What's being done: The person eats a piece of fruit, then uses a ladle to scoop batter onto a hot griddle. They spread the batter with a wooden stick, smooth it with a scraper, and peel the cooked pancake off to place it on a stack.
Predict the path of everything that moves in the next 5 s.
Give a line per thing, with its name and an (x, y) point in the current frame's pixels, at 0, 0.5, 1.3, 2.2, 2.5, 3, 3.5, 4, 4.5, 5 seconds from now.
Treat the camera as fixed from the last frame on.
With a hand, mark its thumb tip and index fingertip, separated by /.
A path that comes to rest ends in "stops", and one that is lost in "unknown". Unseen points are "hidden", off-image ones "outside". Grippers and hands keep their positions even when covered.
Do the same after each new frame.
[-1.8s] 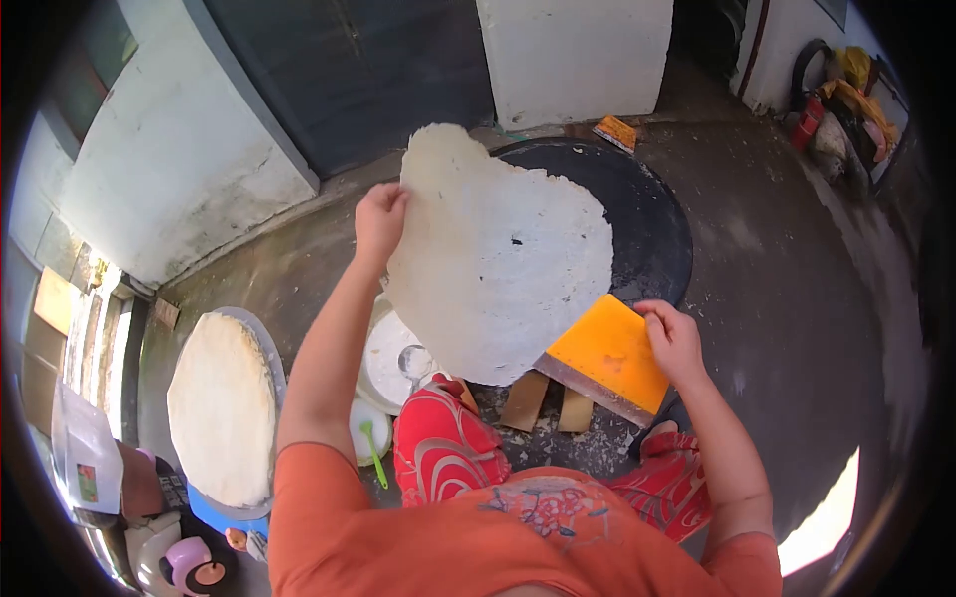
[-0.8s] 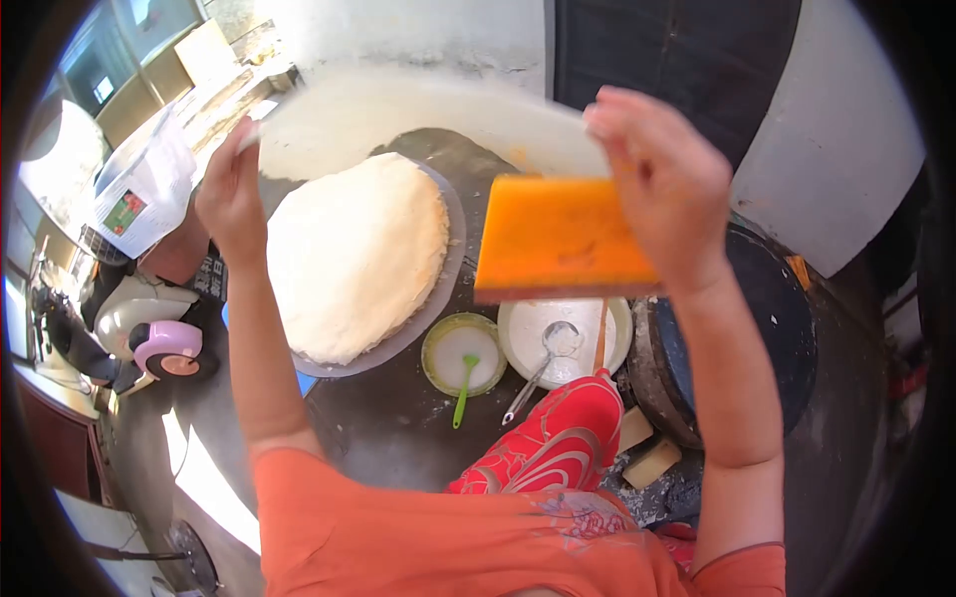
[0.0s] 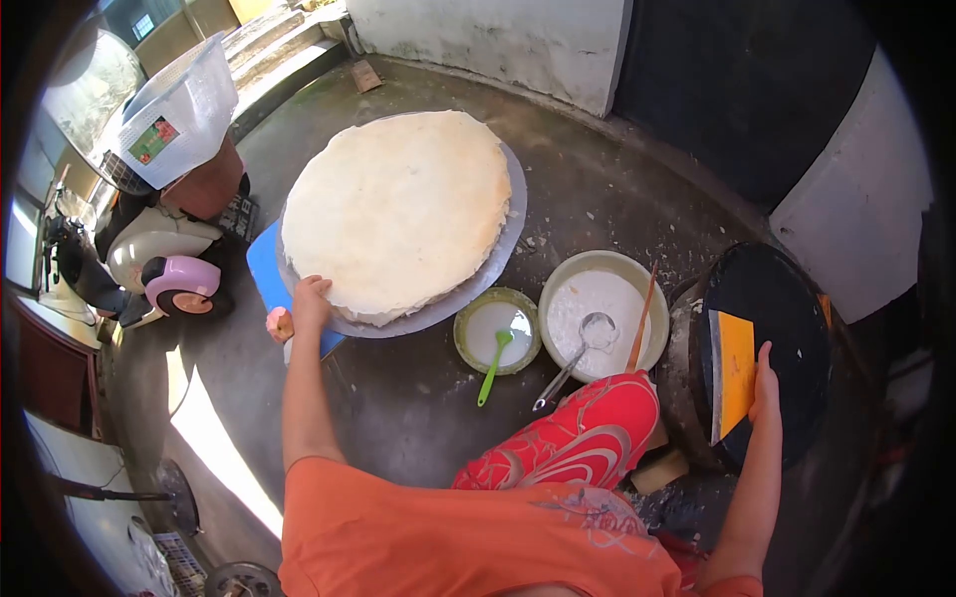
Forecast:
orange scraper with metal blade: (732, 373) (806, 420) (604, 277) (430, 238) stops
bitten peach: (279, 322) (279, 322) (279, 322) (277, 321) (284, 317) (275, 304) (416, 519) outside outside (421, 380)
left hand: (323, 292)/(328, 286) (431, 318)/(446, 301) (617, 320)/(621, 313) (284, 326)/(258, 329) (291, 319)/(272, 313) (274, 310)/(268, 291) (395, 531)/(457, 497) outside outside (382, 399)/(417, 332)
right hand: (756, 346)/(740, 361) (800, 433)/(803, 435) (657, 308)/(661, 292) (687, 433)/(682, 430) (683, 430)/(678, 427) (694, 428)/(690, 423) (530, 593)/(584, 502) outside unknown

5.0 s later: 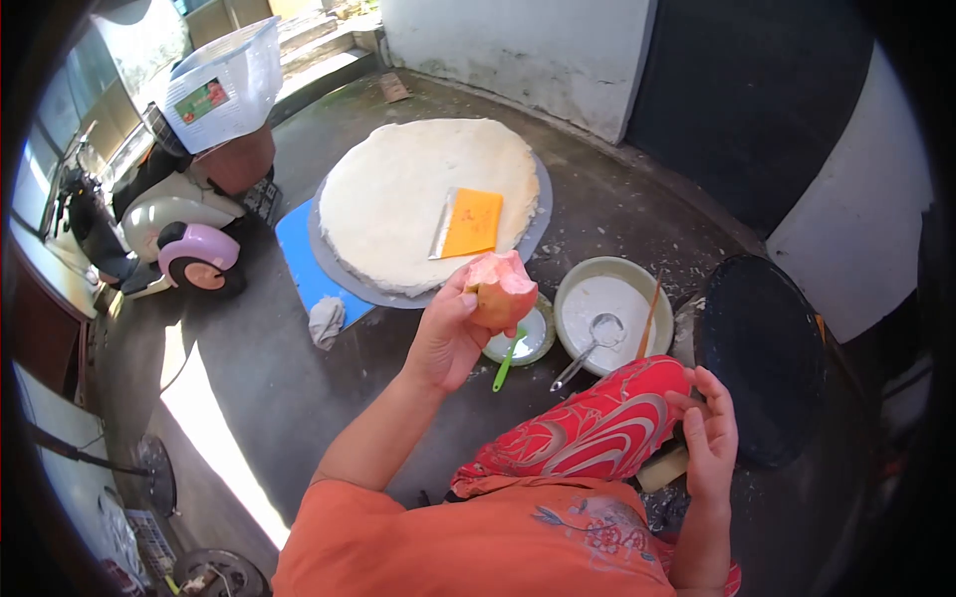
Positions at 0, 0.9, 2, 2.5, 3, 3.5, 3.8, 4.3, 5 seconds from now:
bitten peach: (500, 290) (314, 282) stops
flat wooden spreading stick: (648, 322) (648, 322) (698, 291) (793, 368) (791, 439) (627, 329) (590, 336) (590, 328) (698, 379)
green plastic brush: (508, 360) (508, 360) (508, 360) (508, 360) (508, 360) (508, 360) (516, 335) (510, 333) (542, 337)
left hand: (470, 295)/(493, 255) (330, 294)/(291, 276) (519, 463)/(536, 412) (518, 449)/(533, 399) (539, 391)/(537, 378) (517, 369)/(507, 344) (507, 368)/(500, 362) (502, 362)/(501, 370) (595, 349)/(596, 361)
right hand: (690, 412)/(703, 371) (704, 406)/(701, 397) (689, 366)/(683, 370) (782, 401)/(787, 394) (762, 447)/(776, 440) (684, 359)/(682, 347) (626, 334)/(619, 330) (636, 340)/(636, 331) (720, 450)/(719, 449)

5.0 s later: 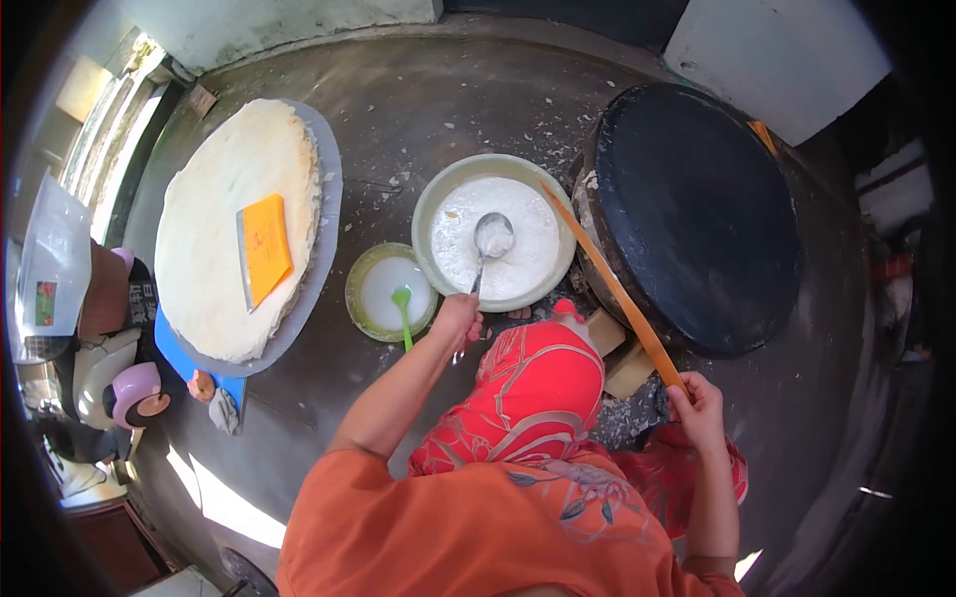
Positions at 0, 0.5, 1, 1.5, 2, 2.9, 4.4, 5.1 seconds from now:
flat wooden spreading stick: (617, 293) (633, 299) (639, 304) (642, 300) (646, 291) (655, 274) (695, 218) (716, 226)
metal ladle: (480, 276) (479, 273) (481, 231) (494, 286) (486, 243) (492, 271) (626, 176) (622, 161)
left hand: (475, 296)/(481, 309) (466, 303)/(459, 304) (482, 276)/(472, 281) (479, 304)/(482, 313) (477, 291)/(469, 292) (471, 298)/(490, 308) (640, 206)/(642, 204) (637, 190)/(639, 191)
right hand: (671, 388)/(671, 384) (679, 395)/(677, 395) (687, 402)/(688, 400) (690, 403)/(691, 401) (691, 400)/(690, 396) (693, 395)/(690, 391) (719, 309)/(726, 277) (734, 311)/(741, 280)

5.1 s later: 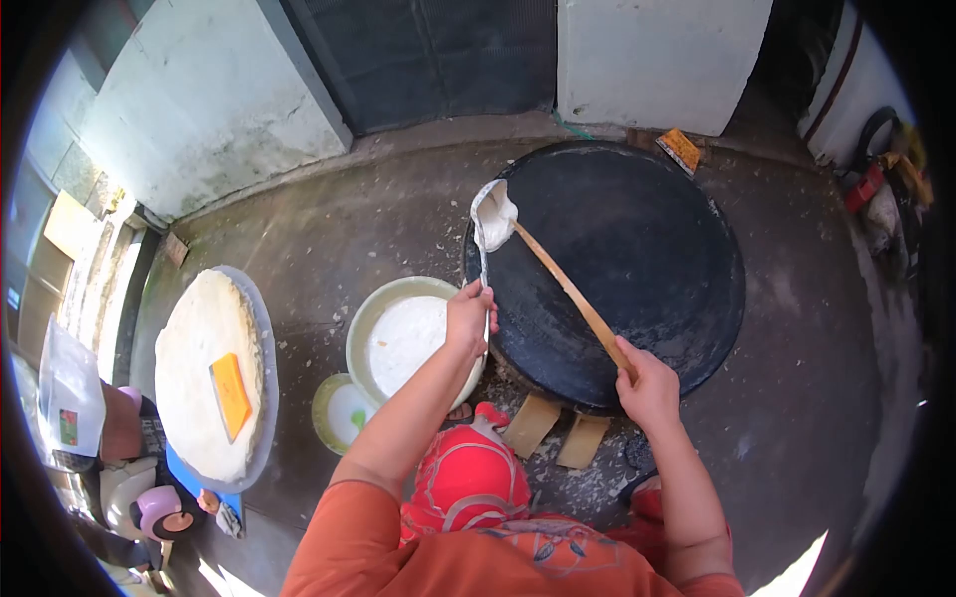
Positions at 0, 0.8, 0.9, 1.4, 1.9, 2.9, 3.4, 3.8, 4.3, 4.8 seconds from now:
flat wooden spreading stick: (575, 296) (534, 263) (545, 244) (533, 253) (578, 222) (614, 208) (588, 211) (632, 215) (663, 226) (651, 215)
metal ladle: (482, 261) (447, 219) (433, 235) (404, 375) stops
left hand: (490, 290)/(494, 289) (428, 245)/(462, 236) (412, 272)/(445, 263) (396, 395)/(414, 386) stops
right hand: (623, 373)/(622, 340) (592, 327)/(582, 294) (593, 319)/(584, 287) (594, 311)/(587, 284) (605, 283)/(603, 257) (628, 265)/(633, 239) (620, 270)/(626, 240) (648, 288)/(656, 254) (652, 297)/(673, 267) (658, 283)/(675, 256)

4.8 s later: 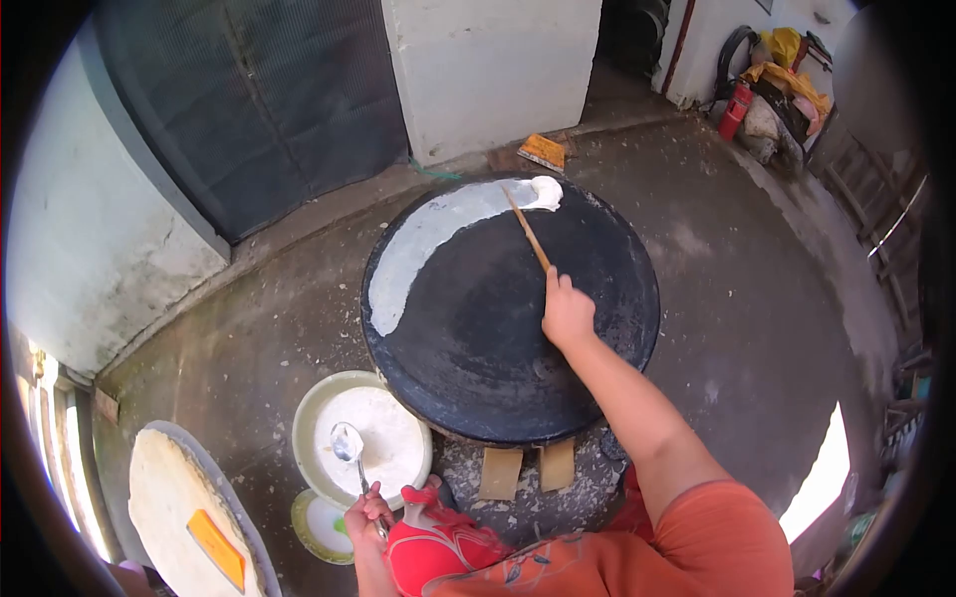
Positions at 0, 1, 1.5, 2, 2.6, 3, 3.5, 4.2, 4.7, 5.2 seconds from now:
flat wooden spreading stick: (532, 239) (597, 250) (612, 256) (535, 279) (513, 296) (496, 327) (497, 331) (487, 433) (372, 368) (401, 392)
metal ladle: (361, 478) (353, 485) (353, 474) (351, 477) (348, 478) (346, 480) (344, 483) (334, 492) (325, 496) (318, 501)
right hand: (562, 300)/(569, 267) (625, 275)/(617, 266) (622, 299)/(619, 288) (577, 311)/(572, 298) (550, 327)/(544, 314) (547, 350)/(538, 337) (540, 370)/(531, 356) (547, 478)/(541, 459) (411, 438)/(406, 397) (415, 455)/(418, 414)

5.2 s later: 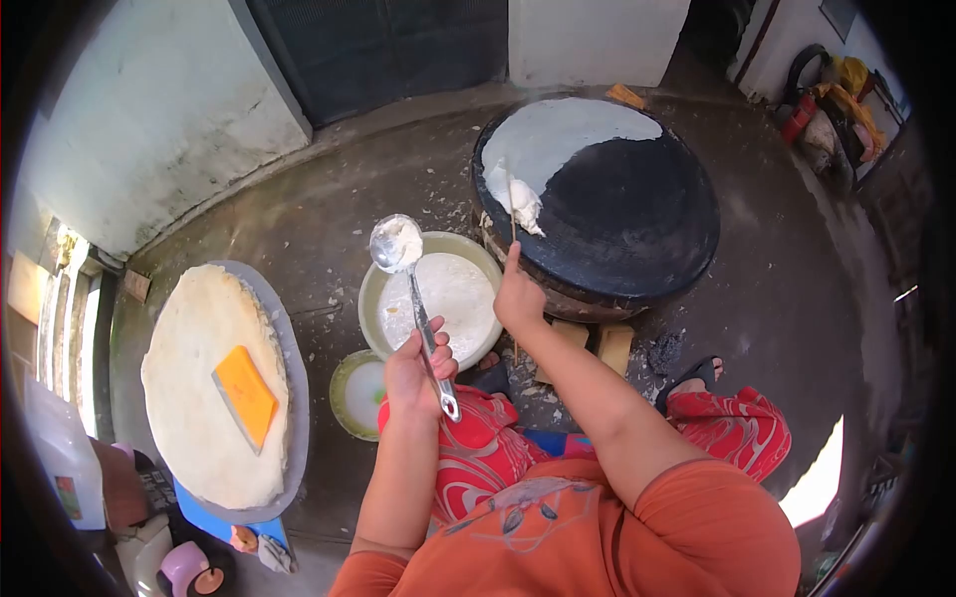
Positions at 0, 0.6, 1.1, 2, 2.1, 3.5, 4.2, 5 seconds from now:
flat wooden spreading stick: (512, 227) (516, 257) (579, 265) (617, 278) (621, 275) (711, 253) (720, 242) (717, 193)
metal ladle: (417, 306) (417, 311) (428, 308) (455, 296) (462, 296) (487, 281) (494, 270) (506, 254)
left hand: (412, 332)/(437, 321) (415, 331)/(440, 322) (422, 328)/(446, 320) (449, 314)/(473, 310) (453, 313)/(477, 308) (477, 292)/(502, 289) (484, 288)/(507, 282) (496, 272)/(519, 265)
right hand: (509, 293)/(523, 251) (519, 336)/(537, 289) (569, 343)/(589, 298) (625, 364)/(632, 319) (635, 358)/(639, 317) (725, 307)/(726, 282) (749, 285)/(743, 265) (741, 225)/(733, 207)

